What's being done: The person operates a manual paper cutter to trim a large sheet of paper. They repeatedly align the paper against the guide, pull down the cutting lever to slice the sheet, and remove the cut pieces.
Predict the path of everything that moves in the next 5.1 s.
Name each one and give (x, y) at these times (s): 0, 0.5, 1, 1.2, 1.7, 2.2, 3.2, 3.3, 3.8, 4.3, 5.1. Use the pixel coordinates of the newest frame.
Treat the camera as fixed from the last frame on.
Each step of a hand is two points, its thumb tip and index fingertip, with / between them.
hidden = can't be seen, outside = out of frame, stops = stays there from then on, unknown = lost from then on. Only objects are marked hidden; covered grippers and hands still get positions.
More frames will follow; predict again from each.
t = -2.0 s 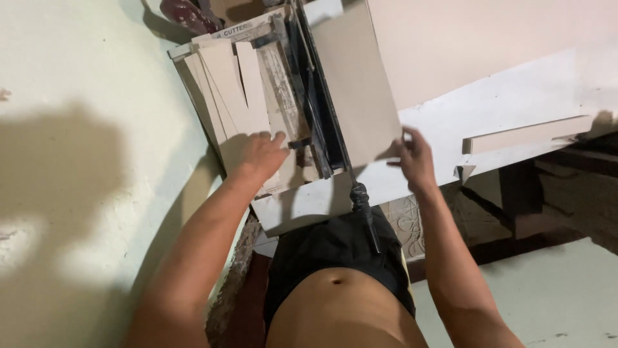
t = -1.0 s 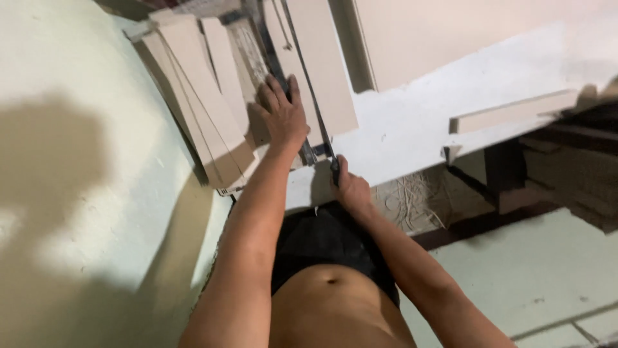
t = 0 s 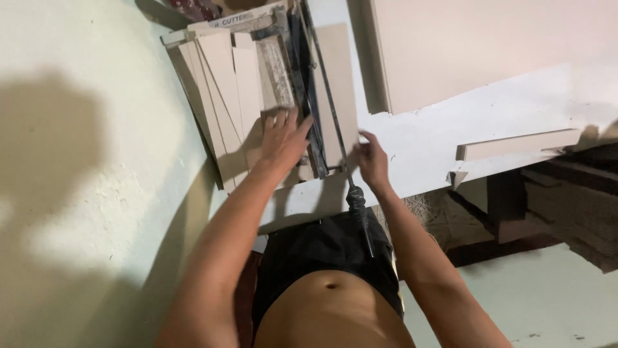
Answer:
small beige paperboard sheet: (337, 95) (327, 92) (330, 94) (327, 91) (341, 85) (348, 93) (321, 92) (320, 92) (312, 84) (319, 97) hidden
stack of beige paperboard strips: (217, 106) (217, 106) (217, 106) (217, 106) (217, 106) (217, 106) (217, 106) (217, 106) (217, 106) (217, 106) (224, 123)
beige paperboard strip: hidden hidden hidden hidden (314, 83) (246, 105) (247, 102) (247, 102) (247, 102) (247, 102) hidden
left hand: (305, 144)/(309, 121) (316, 126)/(309, 93) (318, 143)/(310, 94) (320, 142)/(309, 99) (322, 135)/(327, 111) (259, 160)/(263, 163) (321, 148)/(311, 110) (320, 148)/(311, 102) (319, 148)/(313, 101) (327, 154)/(337, 141) (213, 130)/(206, 116)
right hand: (357, 147)/(359, 134) (352, 144)/(350, 122) (359, 144)/(358, 129) (333, 216)/(363, 171) (351, 208)/(362, 181) (346, 142)/(354, 141) (336, 145)/(333, 142) (337, 145)/(332, 137) (345, 207)/(351, 177) (362, 223)/(367, 188) (398, 218)/(396, 190)

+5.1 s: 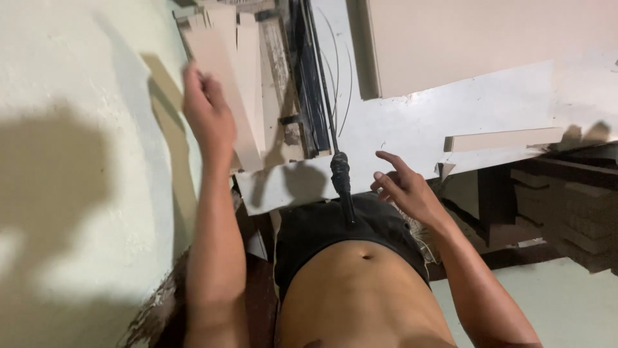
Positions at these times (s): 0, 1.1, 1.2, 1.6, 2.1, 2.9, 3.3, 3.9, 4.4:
large beige paperboard sheet: (483, 37) (483, 37) (483, 37) (483, 37) (481, 27) (478, 50) (453, 66) (450, 63) (444, 69)
stack of beige paperboard strips: (222, 89) (222, 70) stops
left hand: (209, 76)/(203, 64) (243, 103)/(208, 67) (241, 101)/(208, 65) (244, 103)/(204, 80) (257, 121)/(222, 84) (284, 145)/(274, 118) (298, 153)/(290, 130) (314, 115)/(307, 76) (311, 121)/(304, 68)
right hand: (376, 174)/(377, 153) (379, 172)/(389, 158) (378, 173)/(386, 158) (394, 124)/(403, 121) (423, 78)/(422, 87) (416, 117)/(418, 127) (402, 129)/(406, 132) (372, 128)/(373, 128) (358, 133)/(360, 131)

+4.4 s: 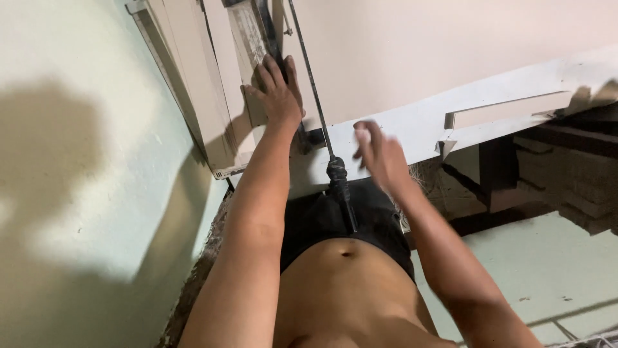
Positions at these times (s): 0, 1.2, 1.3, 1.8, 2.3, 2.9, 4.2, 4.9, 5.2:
cutter blade lever with black handle: (323, 121) (323, 121) (323, 121) (323, 121) (316, 105) (322, 120) stops
large beige paperboard sheet: (444, 46) (449, 29) (447, 30) (433, 41) (432, 40) (439, 48) (437, 40) (450, 33) (446, 41)
beige paperboard strip: hidden (262, 78) (240, 78) (227, 67) (227, 67) (227, 67) hidden hidden hidden
beige paperboard strip: hidden hidden hidden hidden hidden (298, 64) (234, 67) (234, 67) hidden
beige paperboard strip: hidden hidden hidden hidden hidden hidden hidden (293, 78) (237, 76)
left hand: (301, 114)/(286, 56) (293, 135)/(290, 140) (276, 138)/(275, 141) (307, 114)/(292, 60) (296, 110)/(290, 58) (309, 114)/(313, 91) (303, 111)/(286, 63) (314, 123)/(310, 121) (267, 117)/(273, 111)
right hand: (353, 135)/(354, 129) (382, 113)/(396, 114) (394, 99)/(396, 109) (365, 114)/(367, 117) (330, 179)/(338, 150) (332, 190)/(342, 155) (329, 169)/(345, 134) (374, 123)/(388, 122) (406, 116)/(412, 124)

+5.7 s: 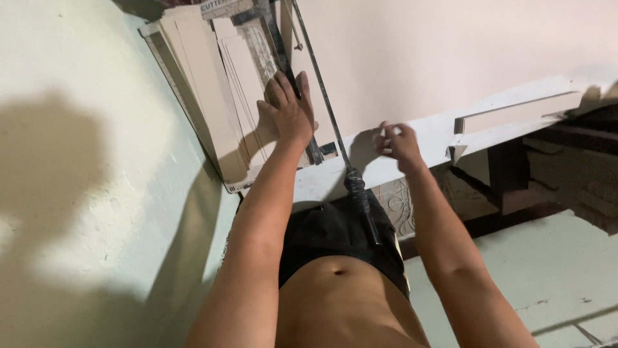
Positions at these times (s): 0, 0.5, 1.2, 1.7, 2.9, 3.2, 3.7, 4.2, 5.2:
cutter blade lever with black handle: (338, 133) (326, 113) (336, 131) stops
large beige paperboard sheet: (449, 56) (445, 48) (453, 47) (447, 46) (464, 36) (464, 36) (462, 58) (447, 64) (461, 50)
left hand: (315, 125)/(302, 75) (312, 125)/(301, 74) (281, 135)/(287, 136) (313, 124)/(298, 74) (287, 143)/(291, 137) (285, 137)/(284, 120) (289, 115)/(277, 90) (312, 120)/(294, 68) (317, 140)/(310, 143)
right hand: (383, 123)/(383, 128) (344, 180)/(349, 158) (413, 120)/(416, 127) (381, 121)/(378, 132) (328, 136)/(324, 131) (404, 117)/(408, 125) (390, 130)/(391, 130) (373, 127)/(374, 139) (412, 120)/(425, 120)

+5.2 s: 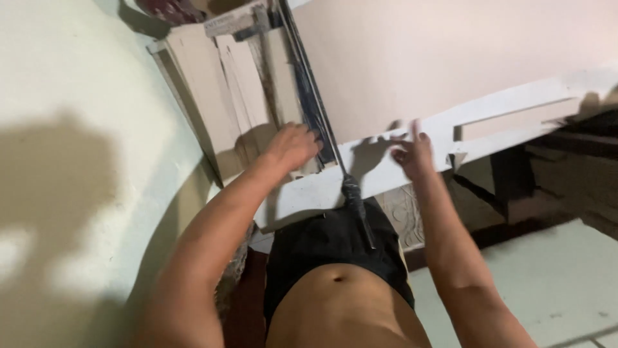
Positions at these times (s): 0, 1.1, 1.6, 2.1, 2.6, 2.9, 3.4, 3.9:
large beige paperboard sheet: (454, 56) (438, 65) (443, 60) (445, 65) (429, 66) (426, 58) (439, 59) (439, 59)
beige paperboard strip: (288, 95) (243, 95) (243, 95) hidden hidden hidden hidden hidden
beige paperboard strip: hidden hidden (304, 87) (253, 92) (249, 87) (249, 87) (249, 87) hidden
beige paperboard strip: hidden hidden hidden hidden hidden hidden (308, 82) (260, 96)
left hand: (315, 146)/(309, 148) (306, 127)/(299, 81) (330, 133)/(323, 137) (286, 132)/(290, 118) (316, 126)/(300, 72) (304, 125)/(299, 70) (301, 121)/(311, 81) (295, 151)/(297, 139)
right hand: (408, 124)/(422, 124) (340, 189)/(347, 169) (373, 149)/(372, 145) (412, 133)/(427, 129) (388, 123)/(396, 128) (362, 175)/(364, 146) (342, 195)/(357, 170) (378, 154)/(377, 150)

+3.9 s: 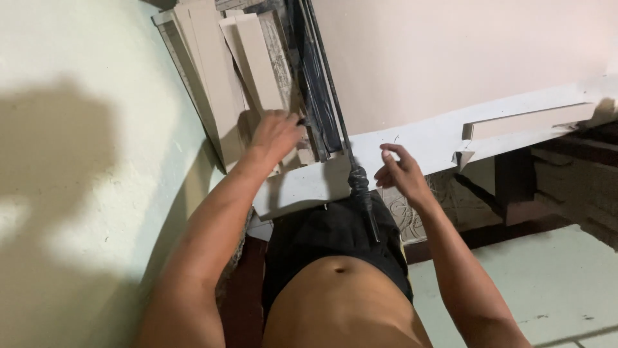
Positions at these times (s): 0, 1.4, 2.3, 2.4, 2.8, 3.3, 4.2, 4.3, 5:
cutter blade lever with black handle: (344, 130) (344, 130) (344, 130) (344, 130) (344, 130) (332, 112) (341, 127) (341, 127) (334, 106)
large beige paperboard sheet: (459, 56) (443, 60) (452, 54) (447, 58) (426, 56) (427, 51) (426, 55) (420, 53) (421, 47)
beige paperboard strip: (265, 82) (257, 69) hidden hidden hidden hidden hidden hidden hidden
beige paperboard strip: hidden hidden (260, 83) (256, 76) (252, 71) (252, 71) hidden hidden hidden
left hand: (297, 142)/(300, 129) (317, 108)/(306, 52) (293, 133)/(296, 134) (283, 124)/(291, 122) (321, 116)/(308, 64) (306, 111)/(307, 59) (297, 111)/(307, 90) (317, 111)/(311, 74) (319, 118)/(308, 64)
right hand: (383, 150)/(382, 146) (359, 163)/(371, 137) (414, 109)/(418, 116) (411, 122)/(417, 129) (388, 120)/(386, 124) (341, 176)/(351, 158) (400, 127)/(400, 130) (392, 121)/(391, 123) (345, 180)/(352, 154)

